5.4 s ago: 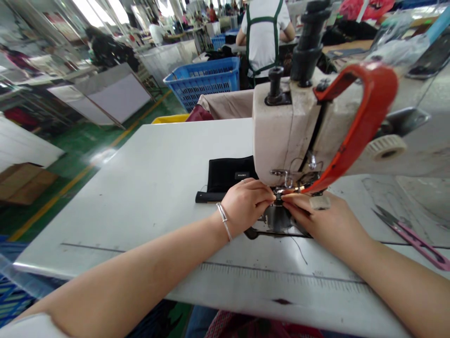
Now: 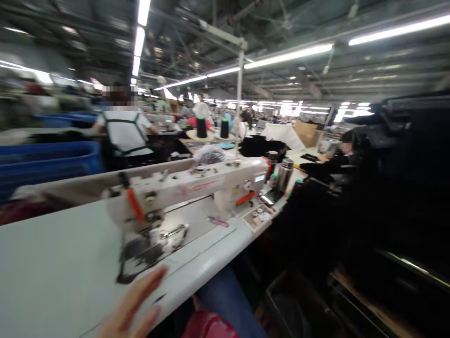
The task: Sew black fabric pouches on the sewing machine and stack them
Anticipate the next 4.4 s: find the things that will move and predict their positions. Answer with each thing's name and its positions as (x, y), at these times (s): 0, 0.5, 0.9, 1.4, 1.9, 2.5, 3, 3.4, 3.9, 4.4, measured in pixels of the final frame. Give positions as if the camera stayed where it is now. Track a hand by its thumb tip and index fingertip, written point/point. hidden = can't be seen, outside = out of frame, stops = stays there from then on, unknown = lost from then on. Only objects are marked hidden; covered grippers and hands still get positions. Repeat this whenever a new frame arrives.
black zippered fabric pouch: hidden hidden hidden hidden hidden (89, 317) outside outside outside outside

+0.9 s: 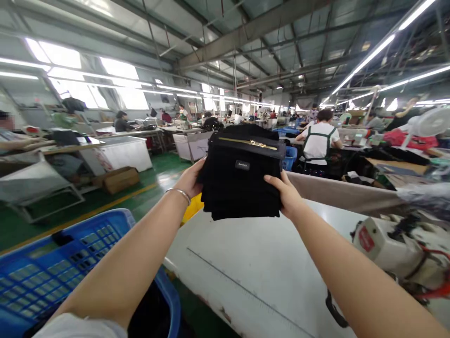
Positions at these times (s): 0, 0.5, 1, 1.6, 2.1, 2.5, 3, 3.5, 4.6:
stack of black fabric pouches: (243, 175) (243, 197) (246, 198) stops
black zippered fabric pouch: hidden hidden hidden (318, 308) outside outside outside outside outside
left hand: (209, 158)/(215, 160) (240, 200)/(238, 186) (247, 183)/(245, 179) outside/(314, 322) (326, 336)/(325, 330) outside outside outside outside
right hand: (264, 181)/(268, 170) (257, 197)/(258, 197) (304, 314)/(295, 297) outside/(333, 337) outside outside outside outside outside

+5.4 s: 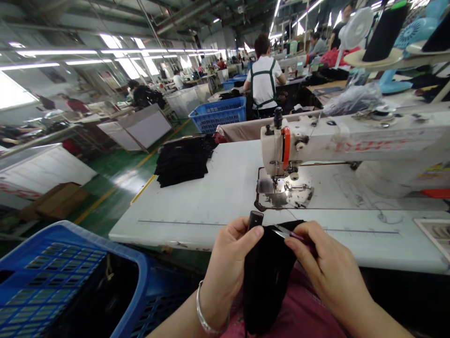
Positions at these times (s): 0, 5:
black zippered fabric pouch: (269, 272) (252, 202)
pink thread snips: (294, 236) (353, 197)
left hand: (267, 230)/(265, 227) (273, 181)/(276, 175)
right hand: (288, 243)/(293, 246) (279, 204)/(270, 196)

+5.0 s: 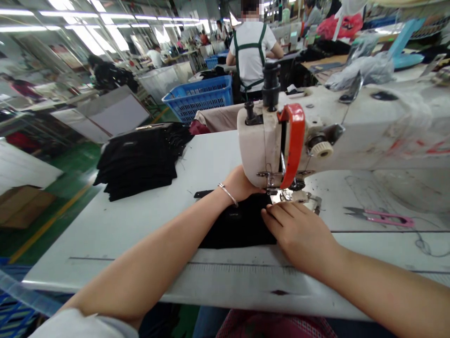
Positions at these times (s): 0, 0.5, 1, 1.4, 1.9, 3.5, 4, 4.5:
left hand: (265, 187)/(270, 179) (261, 250)/(268, 215) (241, 226)/(270, 215) (249, 211)/(262, 206) (248, 221)/(265, 212) (250, 227)/(272, 208) (247, 224)/(271, 209) (246, 221)/(272, 208)
right hand: (276, 225)/(263, 212) (285, 222)/(282, 221) (291, 222)/(284, 224) (291, 218)/(274, 211) (290, 228)/(275, 228) unknown

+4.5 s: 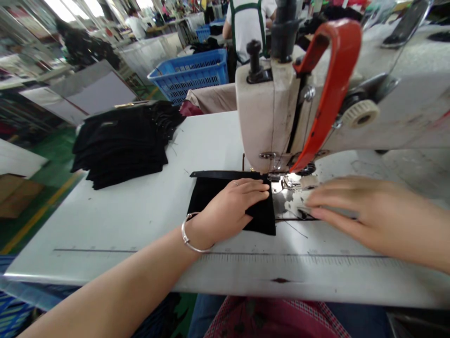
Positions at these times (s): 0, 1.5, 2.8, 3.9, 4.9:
black zippered fabric pouch: (232, 201) (232, 203) (232, 191) (233, 191) (231, 178)
left hand: (244, 209)/(273, 196) (247, 215)/(273, 199) (266, 206)/(273, 197) (273, 218)/(276, 219) (269, 196)/(271, 196)

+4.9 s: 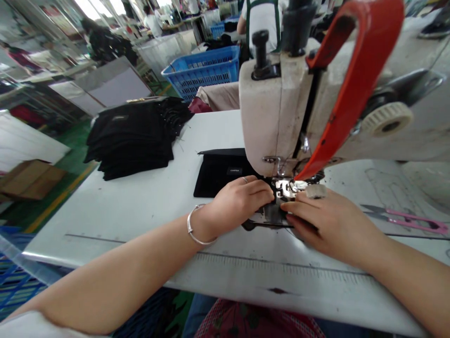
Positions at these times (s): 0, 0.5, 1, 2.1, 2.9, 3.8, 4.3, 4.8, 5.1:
black zippered fabric pouch: (233, 178) (234, 179) (233, 178) (232, 169) (223, 198) (258, 246) (248, 247) (247, 239) (247, 232)
left hand: (271, 200)/(274, 200) (272, 200)/(277, 203) (269, 192)/(274, 192) (266, 187)/(272, 192) (269, 200)/(270, 198) (255, 208)/(264, 192) (255, 213)/(277, 203) (266, 313)/(280, 276) (247, 285)/(260, 278)
right hand: (290, 215)/(281, 209) (290, 216)/(281, 210) (292, 216)/(279, 208) (291, 207)/(278, 198) (290, 209)/(277, 200) (293, 218)/(279, 211) (290, 233)/(277, 231) (292, 299)/(287, 287) (291, 314)/(278, 308)

